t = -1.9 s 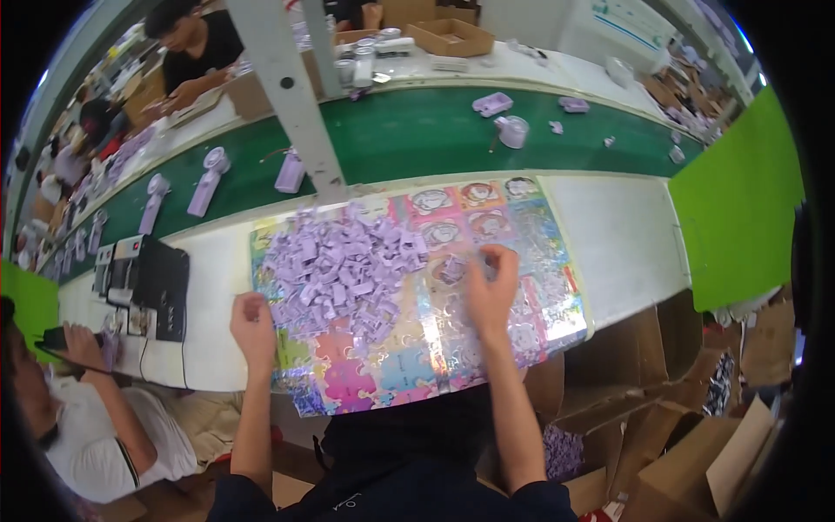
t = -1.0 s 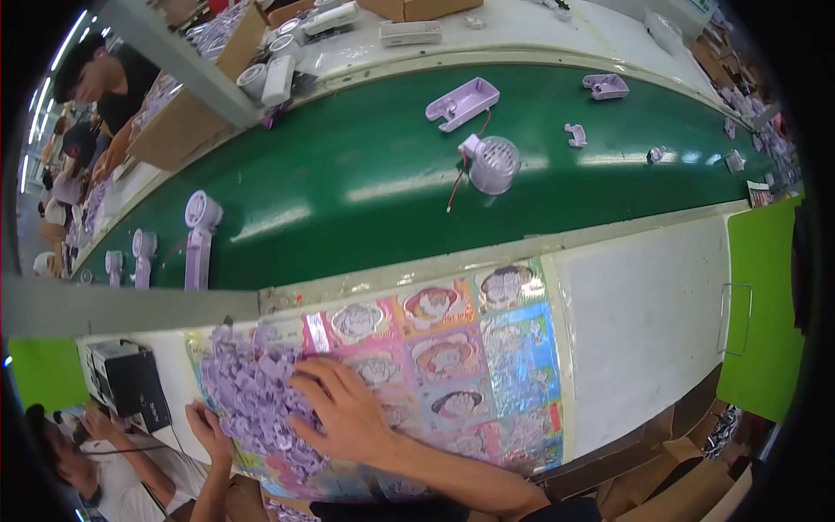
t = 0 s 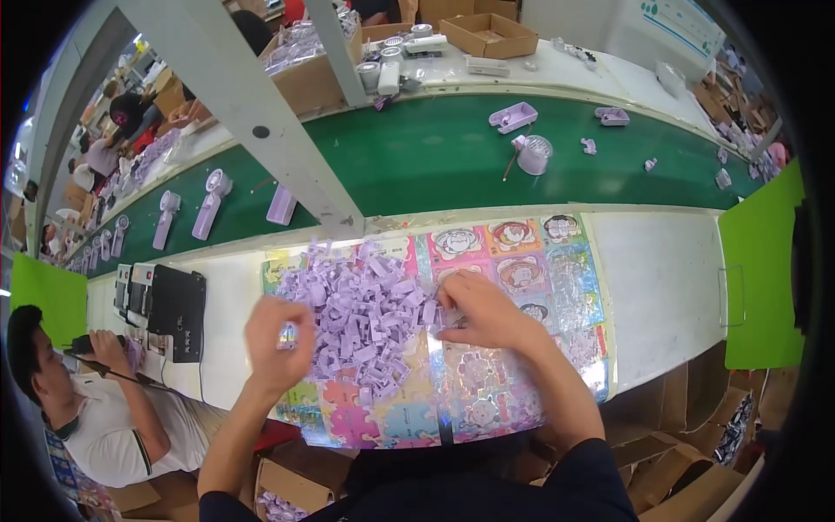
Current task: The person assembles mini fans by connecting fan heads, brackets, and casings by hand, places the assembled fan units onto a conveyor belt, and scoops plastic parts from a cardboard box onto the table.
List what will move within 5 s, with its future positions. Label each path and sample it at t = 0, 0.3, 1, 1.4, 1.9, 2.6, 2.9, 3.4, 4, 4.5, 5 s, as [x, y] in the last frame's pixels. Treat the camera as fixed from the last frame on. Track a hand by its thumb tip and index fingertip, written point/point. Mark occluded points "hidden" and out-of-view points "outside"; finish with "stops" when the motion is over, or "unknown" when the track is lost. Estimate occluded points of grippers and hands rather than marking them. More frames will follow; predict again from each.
round purple fan head with wires: [534, 154] [534, 154] [531, 160] [534, 214] [518, 235] [546, 262] [519, 252] [514, 239] [544, 225] stops
small purple bracket: hidden [504, 247] [598, 192] [568, 200] [547, 212] [555, 228] [550, 225] [542, 221] [532, 217] [530, 215] [540, 217]
purple fan handle casing: [513, 117] [513, 117] [513, 117] [513, 117] [513, 117] [513, 117] [471, 115] [472, 131] [509, 211] stops
left hand: [305, 316]/[305, 312] [491, 199]/[505, 171] [544, 159]/[527, 148] [537, 210]/[521, 184] [530, 221]/[526, 213] [481, 138]/[470, 122] [456, 151]/[458, 105] [454, 147]/[467, 121] [508, 239]/[504, 204] [520, 228]/[515, 208] [525, 223]/[522, 212]
right hand: [445, 340]/[451, 304] [494, 265]/[489, 235] [584, 205]/[589, 199] [558, 213]/[562, 199] [541, 223]/[543, 206] [549, 220]/[543, 220] [539, 221]/[547, 219] [523, 258]/[532, 218] [549, 235]/[546, 203] [542, 238]/[535, 206] [548, 236]/[541, 210]

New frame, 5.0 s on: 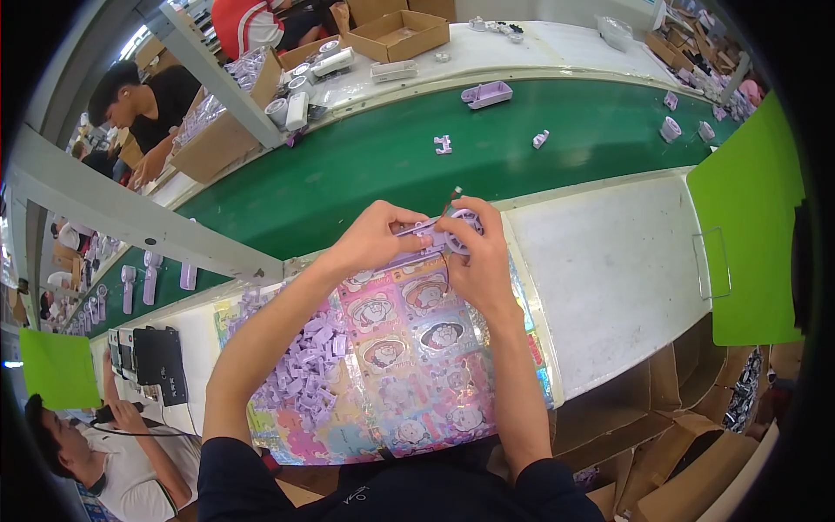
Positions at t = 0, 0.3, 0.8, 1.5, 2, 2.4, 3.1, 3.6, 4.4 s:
round purple fan head with wires: [461, 230] [459, 229] [451, 219] [324, 164] stops
small purple bracket: [437, 236] [437, 236] [428, 231] [325, 184] stops
purple fan handle casing: [414, 238] [417, 239] [412, 235] [339, 206] [301, 216] stops
purple fan handle casing: [487, 94] [487, 94] [487, 94] [487, 94] [487, 94] [475, 91] [479, 119] [513, 313] [518, 311]
small purple hinge piece: [540, 138] [540, 138] [540, 138] [515, 148] [491, 151] [492, 153] [553, 138] [573, 278] [565, 285]
left hand: [428, 243]/[431, 228] [430, 244]/[433, 226] [423, 239]/[419, 222] [330, 176]/[313, 163] [419, 166]/[418, 149] [443, 113]/[426, 96] [473, 157]/[443, 135] [489, 296]/[492, 250] [475, 323]/[477, 319]
right hand: [458, 250]/[440, 227] [458, 252]/[441, 230] [462, 239]/[454, 200] [502, 156]/[504, 142] [498, 156]/[504, 151] [483, 168]/[491, 156] [551, 138]/[555, 143] [570, 274]/[574, 263] [555, 306]/[579, 279]

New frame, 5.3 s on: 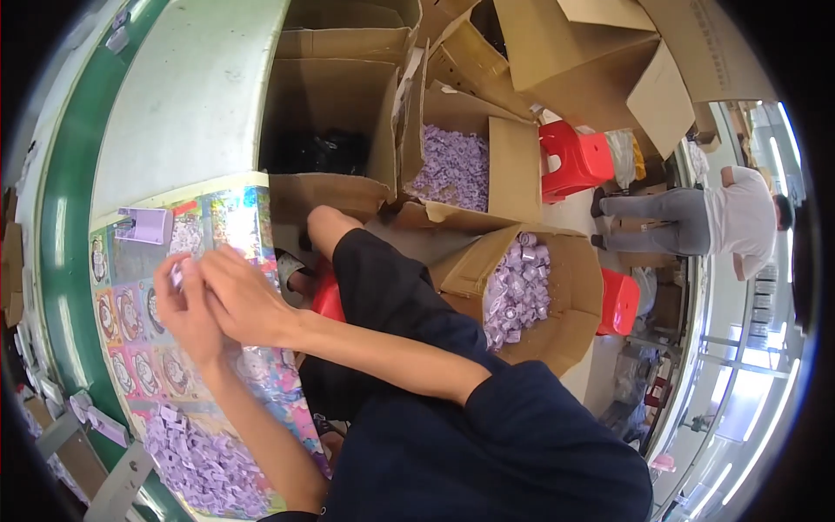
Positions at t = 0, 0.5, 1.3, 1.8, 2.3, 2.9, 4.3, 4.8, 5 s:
purple fan handle casing: [145, 226] [145, 226] [145, 226] [145, 226] [145, 226] [145, 226] [145, 209] [268, 295] [267, 311]
round purple fan head with wires: hidden hidden hidden hidden [508, 206] [221, 400] [320, 211] [299, 257] [294, 279]
left hand: [187, 264]/[180, 254] [132, 397]/[114, 396] [235, 299]/[220, 287] [243, 295]/[226, 285] [253, 301]/[235, 288] [251, 392]/[206, 382] [154, 194]/[112, 225] [277, 339]/[255, 269] [281, 351]/[257, 285]
right hand: [207, 296]/[200, 278] [504, 264]/[516, 254] [494, 289]/[506, 274] [506, 284]/[507, 284] [511, 188]/[507, 181] [187, 317]/[169, 308] [317, 232]/[314, 179] [323, 263]/[268, 235] [321, 275]/[254, 270]

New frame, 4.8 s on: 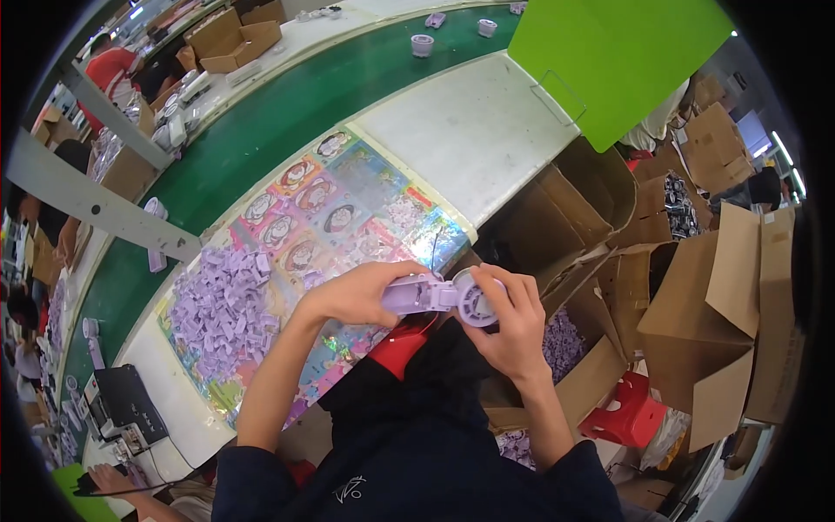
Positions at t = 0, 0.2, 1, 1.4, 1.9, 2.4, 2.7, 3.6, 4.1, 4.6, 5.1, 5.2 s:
purple fan handle casing: [412, 295] [404, 301] [393, 278] [278, 167] [246, 172] [220, 182] stops
round purple fan head with wires: [476, 298] [466, 303] [437, 263] [289, 117] [229, 137] [196, 157] stops
left hand: [395, 321]/[427, 275] [392, 328]/[421, 284] [405, 284]/[408, 261] [291, 146]/[284, 143] [235, 153]/[231, 165] [265, 119]/[253, 112] [394, 200]/[394, 195] [418, 207]/[415, 199] [412, 211]/[411, 204] [362, 234]/[354, 223] [244, 357]/[225, 356] [235, 371]/[221, 371]
right hand: [468, 314]/[473, 271] [463, 318]/[451, 277] [448, 275]/[436, 232] [385, 238]/[390, 219] [389, 243]/[394, 230] [394, 240]/[398, 227] [401, 237]/[404, 228] [431, 236]/[432, 232] [425, 236]/[427, 233] [365, 286]/[354, 267] [321, 288]/[304, 266] [323, 288]/[308, 268]

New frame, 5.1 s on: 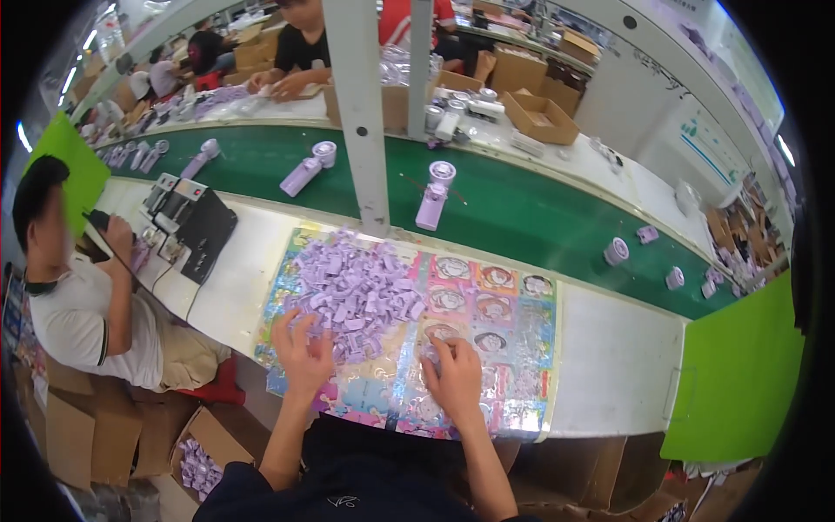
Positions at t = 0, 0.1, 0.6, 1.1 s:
left hand: [325, 333]/[315, 318] [305, 329]/[296, 317] stops

